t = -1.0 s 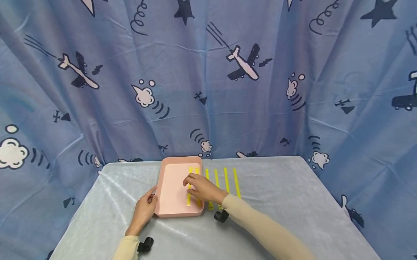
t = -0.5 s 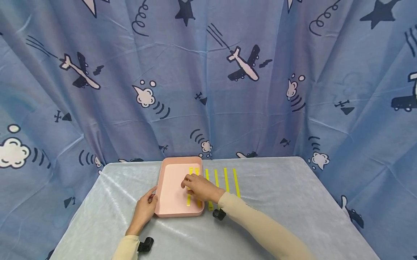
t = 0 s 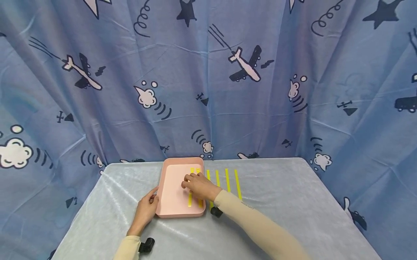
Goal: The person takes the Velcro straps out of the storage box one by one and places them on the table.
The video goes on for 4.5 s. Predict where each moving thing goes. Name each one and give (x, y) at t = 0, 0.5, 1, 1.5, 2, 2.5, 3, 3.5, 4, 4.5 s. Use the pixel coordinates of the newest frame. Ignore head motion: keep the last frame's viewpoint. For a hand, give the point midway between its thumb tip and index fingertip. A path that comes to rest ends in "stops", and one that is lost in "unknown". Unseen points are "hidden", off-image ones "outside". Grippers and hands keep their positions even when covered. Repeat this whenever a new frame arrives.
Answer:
yellow Velcro strap: (191, 188) (191, 189) (190, 189) (190, 190) (188, 191) (186, 191) (187, 190) (188, 186) (190, 182) (194, 180)
right hand: (193, 190) (194, 187) (193, 187) (192, 189) (192, 190) (192, 187) (192, 187) (194, 185) (196, 182) (199, 178)

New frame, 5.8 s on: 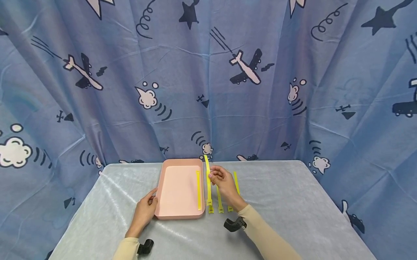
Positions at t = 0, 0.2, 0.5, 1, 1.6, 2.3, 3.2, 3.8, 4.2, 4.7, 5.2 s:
yellow Velcro strap: (208, 180) (213, 179) (218, 180) (227, 181) (237, 184) (248, 187) (247, 191) stops
right hand: (216, 171) (220, 171) (226, 173) (235, 174) (245, 177) (255, 178) (255, 182) (255, 183) (250, 181) (238, 181) (227, 181)

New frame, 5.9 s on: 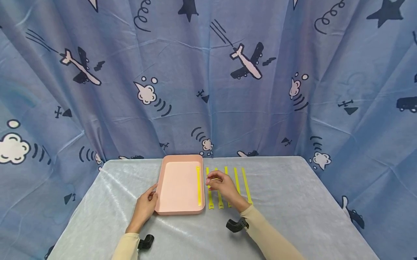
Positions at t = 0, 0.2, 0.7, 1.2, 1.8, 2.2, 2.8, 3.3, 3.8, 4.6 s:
right hand: (215, 178) (211, 178) (203, 181) (195, 184) (193, 186) (195, 188) (201, 188) (201, 192) (198, 189) (195, 190)

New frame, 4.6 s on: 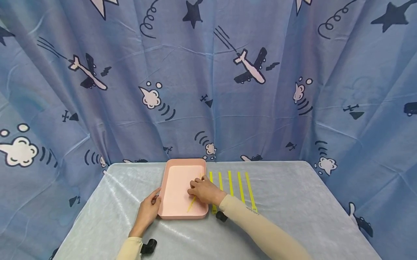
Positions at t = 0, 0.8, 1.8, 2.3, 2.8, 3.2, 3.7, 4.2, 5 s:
yellow Velcro strap: (196, 195) (195, 190) (195, 183) (203, 179) (212, 181) (218, 182) (225, 184) (234, 184) (252, 186)
right hand: (198, 194) (197, 191) (202, 175) (210, 171) (218, 170) (224, 172) (232, 173) (241, 174) (259, 175)

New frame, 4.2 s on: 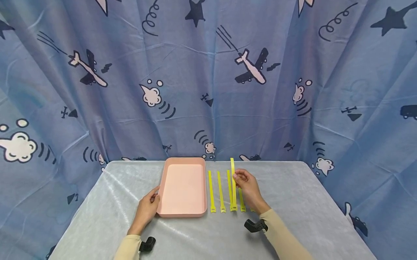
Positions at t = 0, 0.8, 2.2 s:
yellow Velcro strap: (233, 183) (251, 185) (258, 191)
right hand: (240, 173) (258, 174) (265, 180)

